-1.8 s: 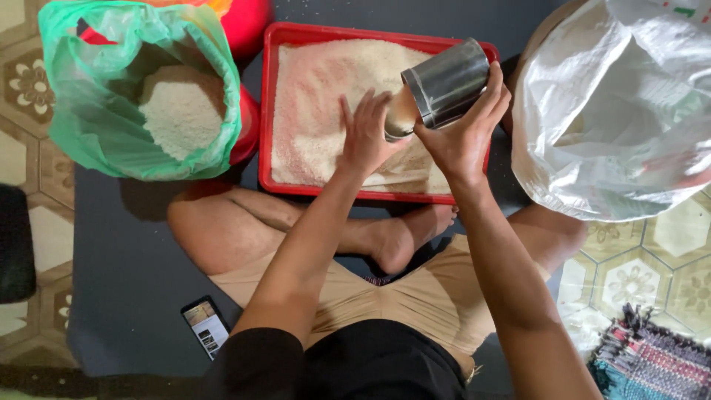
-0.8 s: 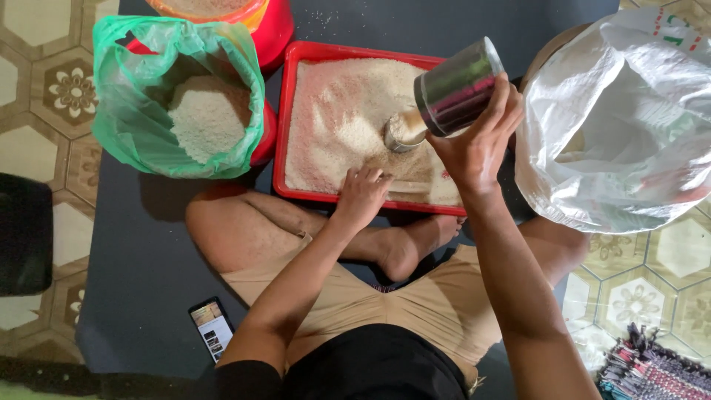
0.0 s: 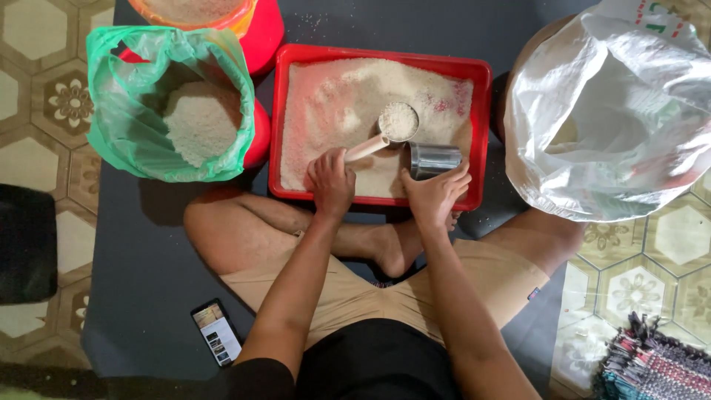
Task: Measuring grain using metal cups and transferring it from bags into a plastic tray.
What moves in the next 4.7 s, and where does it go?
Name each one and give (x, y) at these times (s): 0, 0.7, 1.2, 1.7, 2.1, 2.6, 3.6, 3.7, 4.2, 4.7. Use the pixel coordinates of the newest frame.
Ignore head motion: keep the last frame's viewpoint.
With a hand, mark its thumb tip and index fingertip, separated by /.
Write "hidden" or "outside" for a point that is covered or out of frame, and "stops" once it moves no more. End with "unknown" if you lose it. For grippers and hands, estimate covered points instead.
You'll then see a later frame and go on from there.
large metal cup: (435, 160) (434, 105) (456, 124) (456, 155) stops
small metal cup: (398, 123) (398, 123) (398, 123) (398, 123) (398, 123) (398, 123) (398, 123) (398, 123) (396, 122) (372, 106)
white leveling pipe: (361, 150) (353, 147) (353, 146) (413, 137) (402, 120) (386, 106) (387, 166) (384, 173) (375, 176) (375, 176)
left hand: (349, 168)/(346, 147) (339, 163)/(338, 145) (340, 163)/(338, 144) (400, 159)/(398, 140) (398, 145)/(388, 131) (378, 128)/(370, 114) (367, 169)/(376, 156) (364, 175)/(373, 164) (414, 144)/(383, 100) (397, 120)/(354, 77)
right hand: (405, 175)/(461, 157) (406, 133)/(475, 99) (429, 142)/(491, 124) (445, 165)/(496, 160) (441, 166)/(493, 156) stops

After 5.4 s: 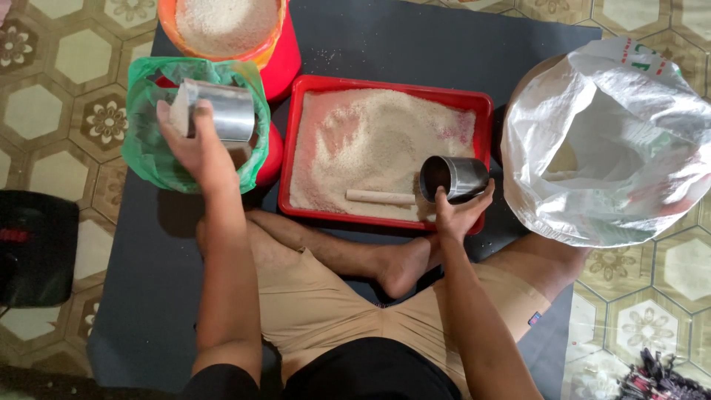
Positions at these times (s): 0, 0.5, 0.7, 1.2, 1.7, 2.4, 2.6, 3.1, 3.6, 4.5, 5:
large metal cup: (453, 178) (453, 178) (453, 177) (453, 178) (453, 178) (453, 179) (453, 179) (453, 179) (456, 181) (471, 147) (425, 140)
small metal cup: (219, 111) (211, 115) (216, 115) (211, 115) (204, 113) (220, 113) (222, 115) (302, 152) (336, 179) (349, 174) (379, 153)
left hand: (205, 95)/(161, 98) (183, 100)/(180, 94) (188, 101)/(190, 97) (173, 105)/(186, 107) (163, 106)/(177, 111) (197, 99)/(190, 93) (199, 103)/(191, 95) (294, 144)/(280, 126) (337, 166)/(313, 171) (370, 188)/(327, 156) (401, 164)/(356, 140)
right hand: (439, 189)/(491, 176) (438, 188)/(491, 175) (438, 188)/(491, 176) (437, 187)/(490, 175) (438, 187)/(491, 174) (437, 188)/(490, 175) (436, 188)/(489, 176) (436, 189)/(489, 175) (438, 189)/(492, 176) (446, 161)/(507, 142) (405, 165)/(451, 126)

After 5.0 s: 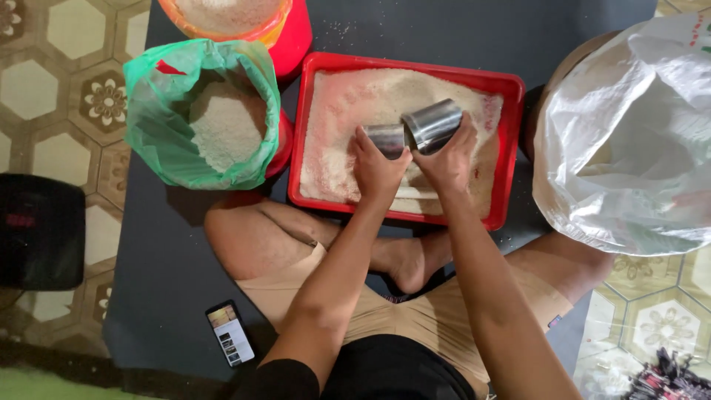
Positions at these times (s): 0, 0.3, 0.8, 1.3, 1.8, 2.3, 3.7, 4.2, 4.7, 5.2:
large metal cup: (433, 124) (454, 133) (473, 138) (444, 143) (473, 150) (482, 126) (476, 114) (476, 112) (475, 109) (477, 105)
small metal cup: (384, 141) (406, 136) (357, 168) (390, 154) (399, 144) (413, 139) (411, 147) stops
left hand: (408, 152)/(358, 126) (427, 142)/(381, 127) (378, 185)/(333, 150) (413, 168)/(366, 140) (419, 171)/(390, 140) (408, 167)/(420, 157) (366, 168)/(338, 151) stops
right hand: (412, 152)/(462, 109) (440, 148)/(470, 126) (446, 158)/(505, 130) (420, 167)/(474, 136) (485, 148)/(484, 156) (475, 133)/(529, 134) (449, 148)/(521, 102) (449, 146)/(521, 100) (449, 142)/(522, 95) (452, 142)/(524, 92)

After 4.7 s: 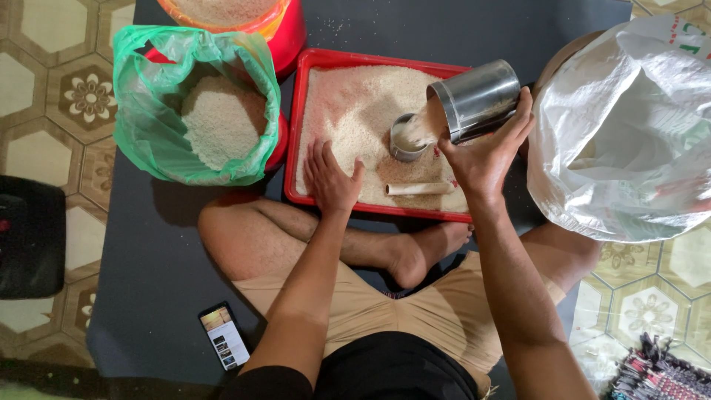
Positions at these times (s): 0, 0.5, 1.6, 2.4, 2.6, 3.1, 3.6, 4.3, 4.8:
large metal cup: (474, 101) (476, 98) (469, 95) (463, 94) (459, 93) (456, 101) (472, 169) stops
left hand: (358, 160)/(329, 141) (358, 160)/(329, 142) (359, 160)/(330, 142) (359, 159)/(329, 141) (358, 159)/(327, 142) (359, 159)/(328, 139) (423, 149)/(385, 105) (417, 161)/(390, 118) (405, 198)/(406, 188)
right hand: (446, 134)/(522, 88) (448, 134)/(525, 86) (445, 136)/(517, 83) (431, 127)/(511, 82) (434, 127)/(507, 82) (428, 131)/(497, 98) (451, 183)/(513, 169) (457, 178)/(514, 171) (445, 178)/(506, 166)

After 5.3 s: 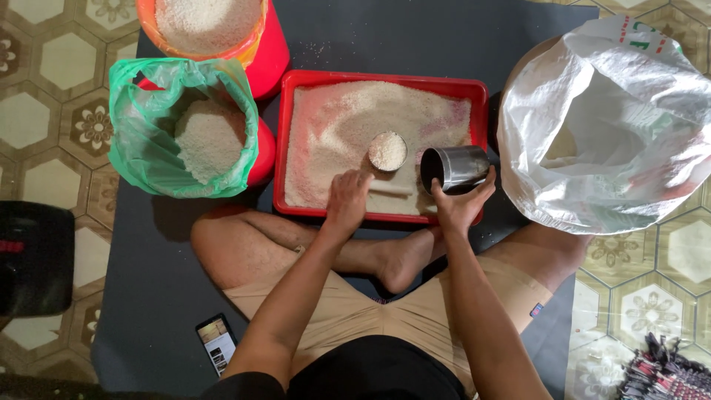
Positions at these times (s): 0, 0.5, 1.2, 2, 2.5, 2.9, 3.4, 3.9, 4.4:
white leveling pipe: (381, 189) (373, 139) (390, 131) (386, 129) (409, 156) (408, 154) (372, 152) (388, 200) (386, 196)
left hand: (366, 181)/(373, 175) (355, 155)/(353, 138) (379, 155)/(373, 142) (373, 158)/(369, 139) (388, 179)/(389, 160) (389, 179)/(388, 160) (351, 177)/(351, 159) (379, 202)/(368, 174) (405, 164)/(374, 131)

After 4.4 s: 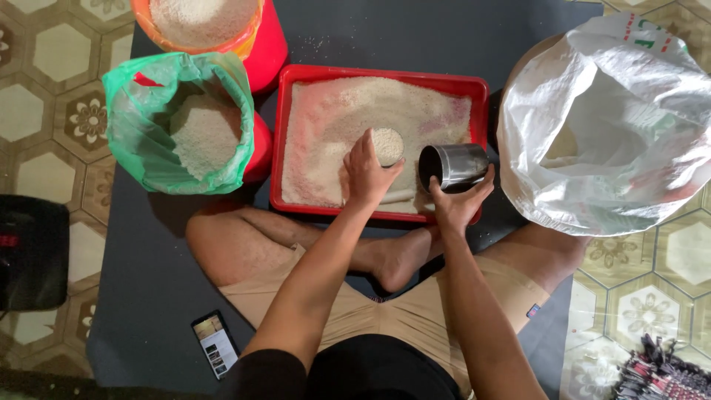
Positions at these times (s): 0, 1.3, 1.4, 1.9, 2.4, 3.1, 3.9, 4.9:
large metal cup: (453, 167) (452, 165) (451, 164) (452, 166) (452, 165) (468, 127) (398, 108) (413, 142)
small metal cup: (384, 148) (189, 111) (184, 108) (178, 106) (201, 107) (317, 167) (361, 150) (359, 154)
left hand: (403, 162)/(370, 128) (145, 92)/(163, 96) (135, 92)/(157, 96) (126, 90)/(150, 96) (172, 84)/(150, 96) (320, 155)/(290, 153) (380, 170)/(341, 139) (386, 170)/(344, 150)
right hand: (432, 179)/(488, 163) (431, 178)/(486, 160) (431, 178)/(486, 160) (432, 179)/(486, 162) (433, 178)/(487, 161) (444, 143)/(504, 119) (380, 133)/(426, 93) (394, 168)/(441, 132)

